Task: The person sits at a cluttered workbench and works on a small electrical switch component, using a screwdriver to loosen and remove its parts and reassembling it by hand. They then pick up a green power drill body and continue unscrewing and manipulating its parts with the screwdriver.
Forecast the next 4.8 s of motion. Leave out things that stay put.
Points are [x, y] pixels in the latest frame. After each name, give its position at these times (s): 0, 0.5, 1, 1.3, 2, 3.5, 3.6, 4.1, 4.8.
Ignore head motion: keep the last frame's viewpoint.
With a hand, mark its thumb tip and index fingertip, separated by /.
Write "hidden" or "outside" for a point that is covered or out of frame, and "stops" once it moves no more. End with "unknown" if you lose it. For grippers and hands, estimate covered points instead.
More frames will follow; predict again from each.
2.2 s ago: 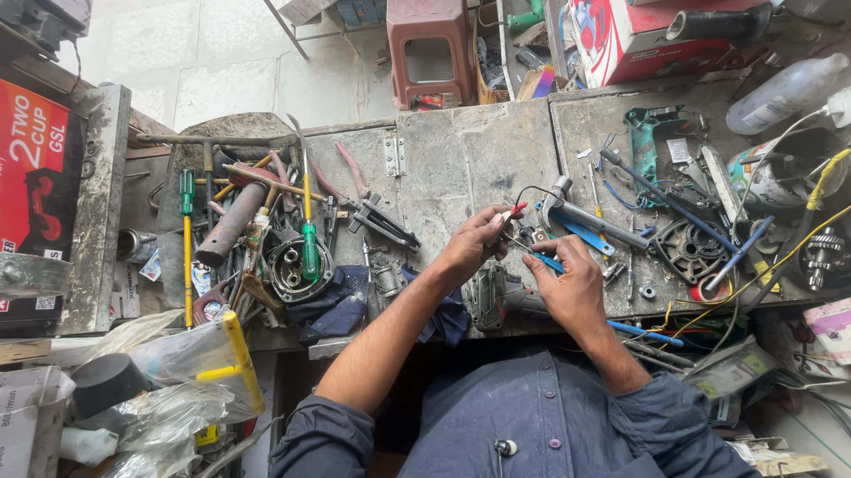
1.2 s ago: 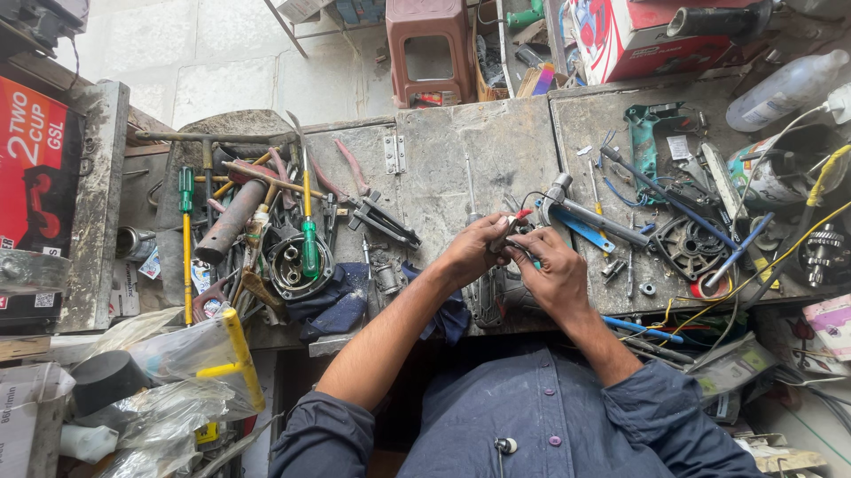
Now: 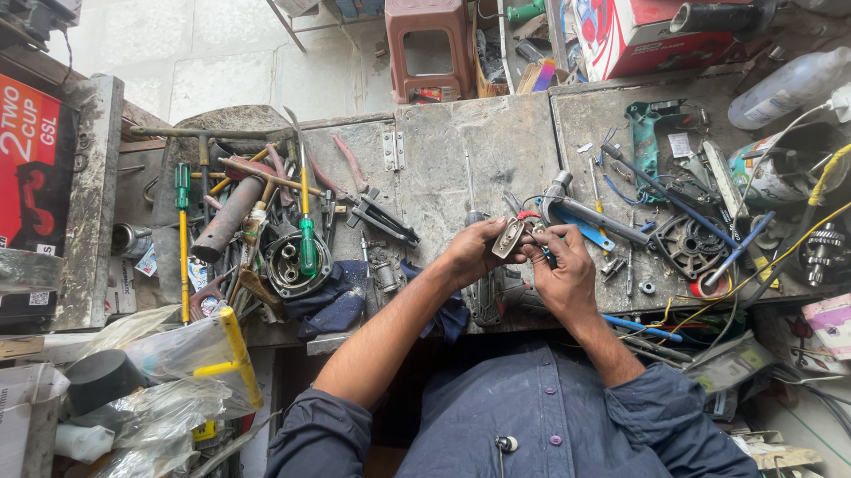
small beige electrical switch: [508, 238] [511, 238] [485, 213] [476, 213] [485, 220] [490, 215] stops
small blue-handled screwdriver: [545, 251] [548, 250] [557, 237] [521, 219] [516, 217] [523, 248] [524, 249] [530, 249] [521, 245]
black wire with red sleeve: [528, 215] [531, 215] [496, 183] [490, 186] [502, 194] [507, 191] stops
left hand: [500, 216]/[523, 224] [503, 217]/[527, 226] [466, 197]/[496, 198] [466, 196]/[491, 199] [477, 201]/[500, 207] [486, 201]/[504, 194] stops
right hand: [527, 247]/[530, 237] [531, 246]/[534, 238] [537, 229]/[538, 227] [505, 219]/[508, 214] [502, 214]/[507, 204] [517, 250]/[511, 239] [519, 246]/[518, 243] [520, 246]/[521, 246] [521, 242]/[510, 258]

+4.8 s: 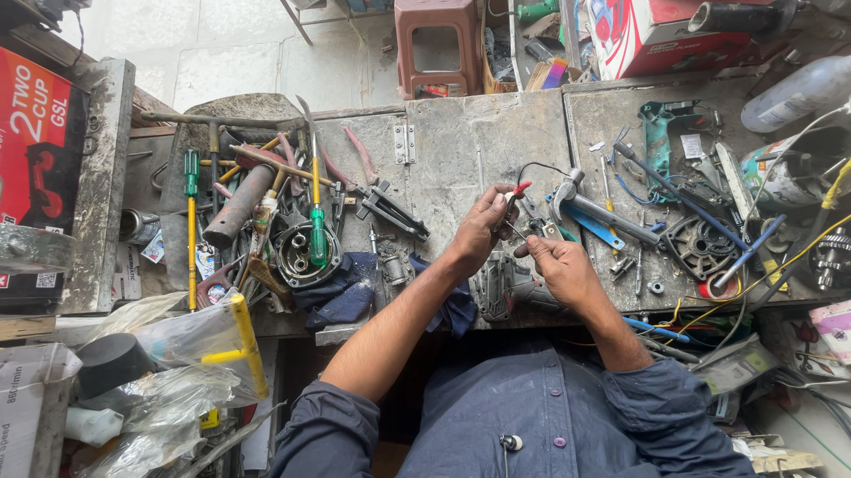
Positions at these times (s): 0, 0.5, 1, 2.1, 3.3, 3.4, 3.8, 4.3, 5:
black wire with red sleeve: [523, 186] [524, 188] [523, 186] [523, 188] [519, 179] [513, 180] [505, 176] [510, 176] [530, 186]
left hand: [502, 198]/[518, 192] [505, 199]/[521, 194] [501, 199]/[518, 193] [498, 198]/[516, 191] [491, 188]/[516, 184] [483, 188]/[512, 184] [479, 183]/[509, 186] [485, 187]/[509, 185] [509, 198]/[526, 193]
right hand: [530, 239]/[517, 256] [530, 242]/[520, 260] [525, 244]/[525, 248] [529, 242]/[519, 260] [520, 244]/[526, 234] [517, 246]/[521, 236] [521, 246]/[519, 237] [522, 244]/[516, 241] [530, 245]/[529, 241]

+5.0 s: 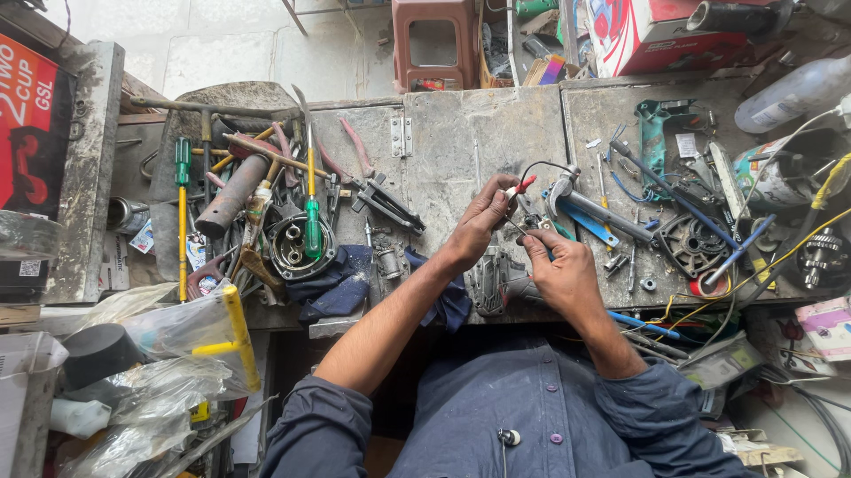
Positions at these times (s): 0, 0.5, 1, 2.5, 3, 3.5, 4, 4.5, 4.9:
small beige electrical switch: [508, 203] [508, 202] [505, 203] [496, 209] [507, 210] [512, 213] [502, 211] [521, 219] [525, 221]
small blue-handled screwdriver: [535, 239] [532, 233] [539, 241] [542, 233] [531, 225] [535, 226] [555, 225] [555, 231] [552, 231]
black wire with red sleeve: [527, 182] [522, 180] [519, 180] [511, 182] [516, 187] [522, 192] [513, 183] [535, 202] [542, 205]
left hand: [505, 193]/[522, 188] [503, 191]/[520, 188] [499, 188]/[517, 188] [488, 189]/[507, 188] [512, 209]/[516, 192] [512, 209]/[522, 194] [495, 196]/[514, 188] [520, 220]/[531, 207] [526, 220]/[535, 207]
right hand: [525, 240]/[524, 237] [526, 243]/[527, 225] [524, 246]/[534, 233] [529, 230]/[534, 223] [529, 233]/[535, 225] [536, 234]/[542, 229] [549, 219]/[551, 216] [531, 224]/[529, 216] [533, 224]/[533, 223]

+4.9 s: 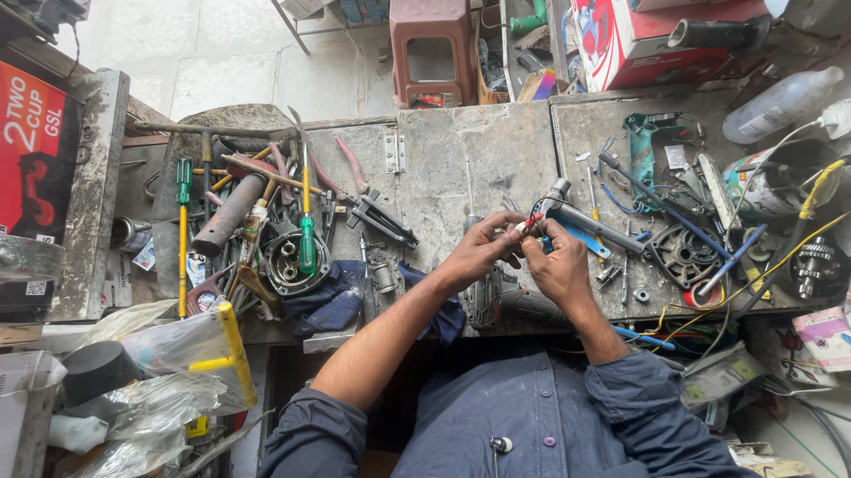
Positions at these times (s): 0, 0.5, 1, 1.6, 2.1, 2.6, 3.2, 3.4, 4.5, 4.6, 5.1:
small beige electrical switch: [519, 234] [517, 234] [521, 233] [509, 238] [518, 235] [507, 233] [508, 230] [508, 228] [472, 213] [475, 213] [482, 215]
small blue-handled screwdriver: [545, 243] [544, 244] [556, 241] [572, 237] [582, 228] [581, 236] [560, 238] [555, 236] [620, 218] [569, 223] [554, 222]
black wire with red sleeve: [535, 218] [532, 219] [539, 221] [531, 219] [542, 222] [537, 225] [542, 227] [540, 222] [610, 219] stops
left hand: [519, 233]/[529, 219] [517, 230]/[532, 222] [522, 231]/[533, 220] [510, 220]/[530, 227] [520, 221]/[533, 232] [506, 216]/[526, 216] [515, 225]/[524, 215] [515, 226]/[522, 215] [460, 195]/[480, 192] [463, 196]/[483, 194] [469, 195]/[492, 196]
right hand: [526, 236]/[527, 235] [524, 236]/[529, 236] [530, 235]/[537, 232] [546, 232]/[546, 226] [571, 221]/[575, 221] [563, 236]/[566, 227] [539, 236]/[532, 231] [532, 230]/[528, 229] [598, 211]/[604, 204] [549, 218]/[553, 212] [506, 221]/[505, 219]

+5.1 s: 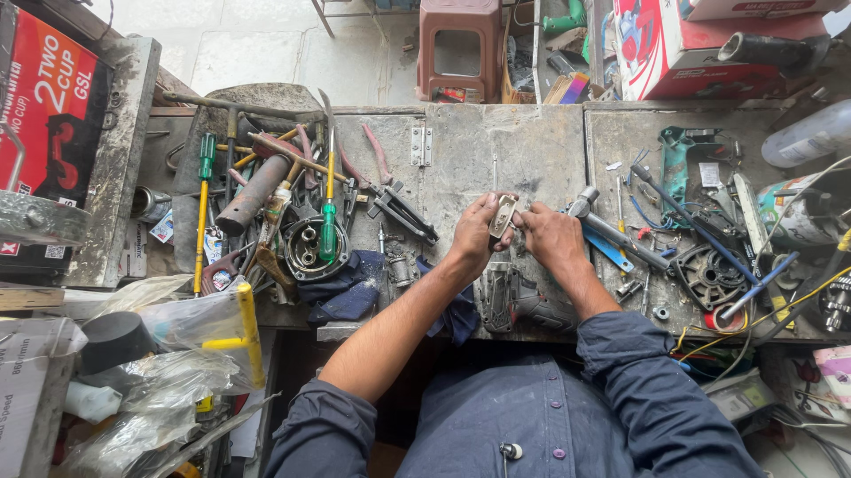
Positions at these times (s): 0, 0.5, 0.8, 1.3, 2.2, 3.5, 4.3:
small beige electrical switch: [503, 216] [507, 220] [515, 225] [518, 225] [519, 225] [523, 224] [514, 219]
small blue-handled screwdriver: [576, 230] [560, 226] [551, 232] [554, 234] [555, 237] [559, 238] [564, 242]
left hand: [491, 195]/[514, 198] [499, 200]/[518, 197] [509, 206]/[525, 199] [514, 208]/[527, 203] [519, 212]/[526, 205] [525, 215]/[533, 203] [510, 204]/[525, 200]
right hand: [524, 224]/[523, 222] [538, 223]/[536, 220] [529, 229]/[525, 227] [531, 230]/[526, 225] [531, 233]/[529, 228] [540, 224]/[543, 227] [559, 246]/[565, 233]

